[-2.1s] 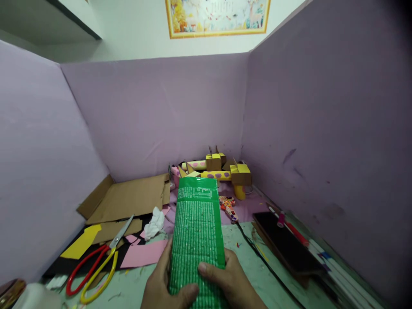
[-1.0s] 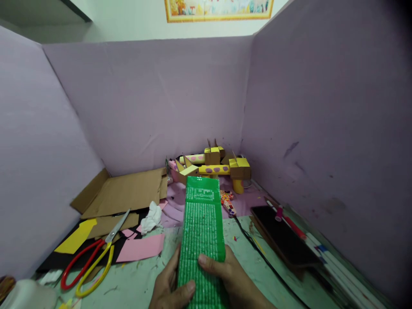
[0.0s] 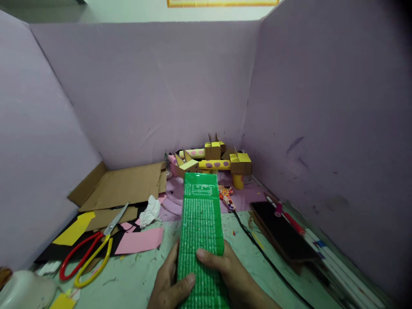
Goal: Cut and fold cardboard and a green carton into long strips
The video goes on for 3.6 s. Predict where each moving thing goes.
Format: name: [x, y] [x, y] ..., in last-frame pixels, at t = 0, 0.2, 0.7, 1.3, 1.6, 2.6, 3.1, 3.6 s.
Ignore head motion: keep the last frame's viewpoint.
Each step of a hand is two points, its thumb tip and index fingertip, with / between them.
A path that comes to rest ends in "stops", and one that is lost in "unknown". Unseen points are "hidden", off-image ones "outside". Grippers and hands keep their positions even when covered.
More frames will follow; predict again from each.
green printed cardboard carton piece: [202, 239] [200, 239] [196, 240] [192, 238] [182, 245] [197, 249] [178, 254] [179, 259]
left hand: [193, 270]/[192, 235] [185, 257]/[188, 236] [178, 248]/[183, 243] [173, 247]/[180, 240] [167, 247]/[166, 230] [178, 271]/[186, 251] [202, 295]/[202, 294] [200, 293]/[204, 299]
right hand: [199, 254]/[190, 242] [199, 254]/[188, 242] [201, 254]/[187, 244] [201, 254]/[188, 236] [199, 251]/[188, 235] [210, 238]/[203, 227] [199, 240]/[185, 227] [195, 247]/[185, 233]

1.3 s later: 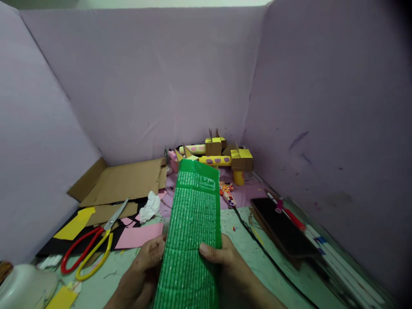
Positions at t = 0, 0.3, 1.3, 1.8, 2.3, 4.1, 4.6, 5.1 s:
green printed cardboard carton piece: [192, 233] [181, 241] [198, 244] [178, 249] [179, 254] [195, 302] [196, 291] [194, 277]
left hand: [173, 242]/[180, 235] [166, 242]/[166, 225] [178, 266]/[186, 246] [202, 289]/[202, 288] [199, 287]/[204, 292] outside unknown
right hand: [202, 250]/[188, 231] [199, 247]/[188, 230] [211, 234]/[203, 222] [199, 235]/[185, 222] [195, 242]/[185, 228] outside outside [236, 296]/[230, 299]

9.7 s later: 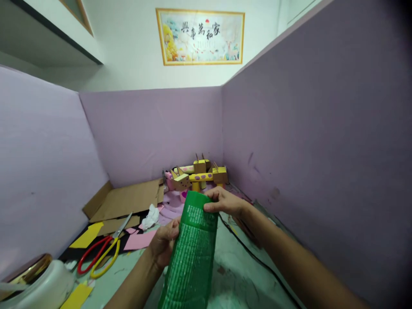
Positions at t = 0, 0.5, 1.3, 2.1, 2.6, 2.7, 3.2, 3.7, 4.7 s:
green printed cardboard carton piece: [193, 253] [192, 242] [174, 216] [161, 220] [118, 221] [115, 222] [122, 221] [128, 226] [119, 220]
left hand: [183, 233]/[198, 222] [189, 225]/[196, 217] [161, 189]/[157, 179] [148, 193]/[150, 188] [116, 192]/[117, 190] [117, 193]/[116, 193] [130, 197]/[124, 210] [129, 203]/[126, 200] [123, 207]/[127, 210]
right hand: [204, 210]/[202, 210] [194, 189]/[205, 203] [165, 195]/[167, 177] [156, 201]/[150, 193] [115, 204]/[108, 182] [112, 203]/[103, 184] [119, 202]/[106, 194] [129, 210]/[108, 196] [125, 210]/[112, 203]

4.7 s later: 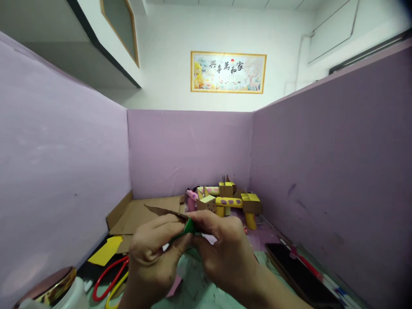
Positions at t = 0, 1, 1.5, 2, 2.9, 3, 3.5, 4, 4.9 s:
green printed cardboard carton piece: [187, 249] [226, 291] outside [228, 257] [258, 251] [277, 254] [284, 257] [276, 258] [272, 260]
left hand: [189, 232]/[199, 239] outside/[209, 301] outside [161, 249]/[161, 225] [234, 199]/[234, 202] [241, 192]/[239, 196] [252, 195]/[241, 199] [261, 204]/[252, 203] [261, 225]/[264, 222]
right hand: [189, 236]/[177, 225] [281, 295]/[284, 291] outside/[222, 301] [235, 259]/[229, 252] [251, 187]/[242, 187] [249, 186]/[250, 189] [254, 183]/[253, 188] [268, 189]/[268, 190] [258, 190]/[261, 200]

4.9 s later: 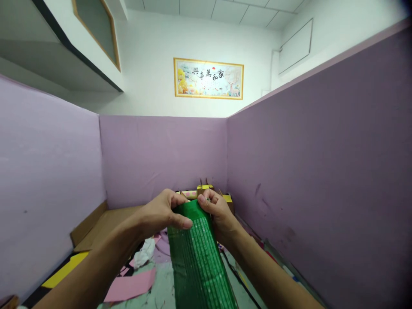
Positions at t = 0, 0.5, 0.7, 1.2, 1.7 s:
green printed cardboard carton piece: [200, 262] [201, 266] [197, 267] [193, 273] [198, 236]
left hand: [194, 230]/[199, 227] [187, 234]/[192, 231] [180, 231]/[184, 227] [176, 244]/[177, 239] [116, 269]/[133, 248]
right hand: [199, 196]/[208, 204] [196, 197]/[200, 206] [191, 221]/[185, 208] [185, 226]/[175, 218] [209, 273]/[211, 270]

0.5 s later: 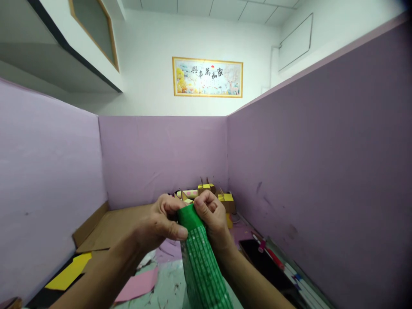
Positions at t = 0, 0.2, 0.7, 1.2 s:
green printed cardboard carton piece: [203, 266] [199, 266] [196, 273] [200, 235]
left hand: [189, 234]/[194, 230] [182, 231]/[186, 227] [178, 244]/[179, 239] [119, 269]/[134, 248]
right hand: [197, 196]/[201, 205] [193, 220]/[186, 207] [187, 226]/[176, 217] [211, 272]/[214, 269]

